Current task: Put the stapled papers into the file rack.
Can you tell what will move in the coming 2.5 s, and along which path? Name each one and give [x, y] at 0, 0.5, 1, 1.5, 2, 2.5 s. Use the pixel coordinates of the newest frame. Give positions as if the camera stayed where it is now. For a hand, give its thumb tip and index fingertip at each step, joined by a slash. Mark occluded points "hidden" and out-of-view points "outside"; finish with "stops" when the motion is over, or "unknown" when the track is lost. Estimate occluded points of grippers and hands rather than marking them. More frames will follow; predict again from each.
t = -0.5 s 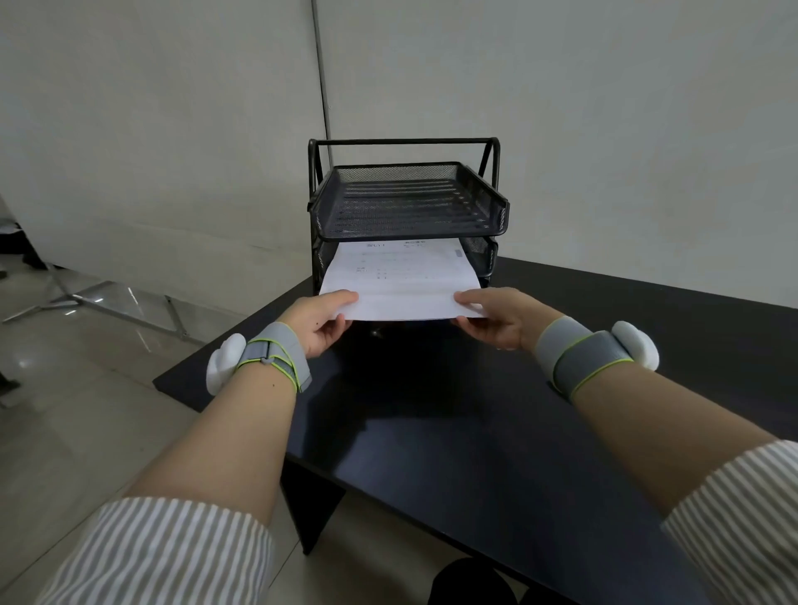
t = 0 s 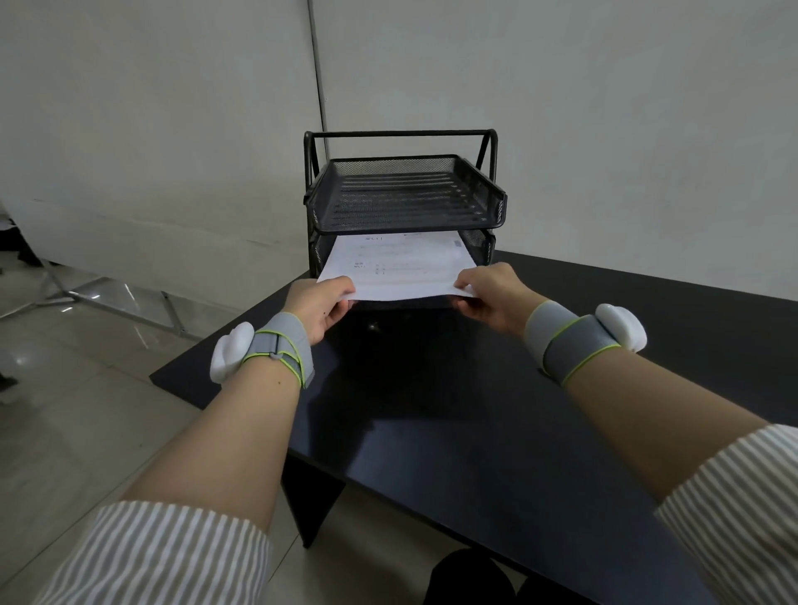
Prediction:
left hand: [351, 288]/[350, 287] [356, 276]/[351, 271] [364, 279]/[356, 272] [364, 272]/[359, 274] [363, 267]/[359, 275] [362, 268]/[368, 283]
right hand: [457, 287]/[457, 284] [456, 272]/[456, 266] [445, 276]/[469, 266] [447, 270]/[461, 276] [442, 266]/[447, 271] [442, 271]/[443, 279]

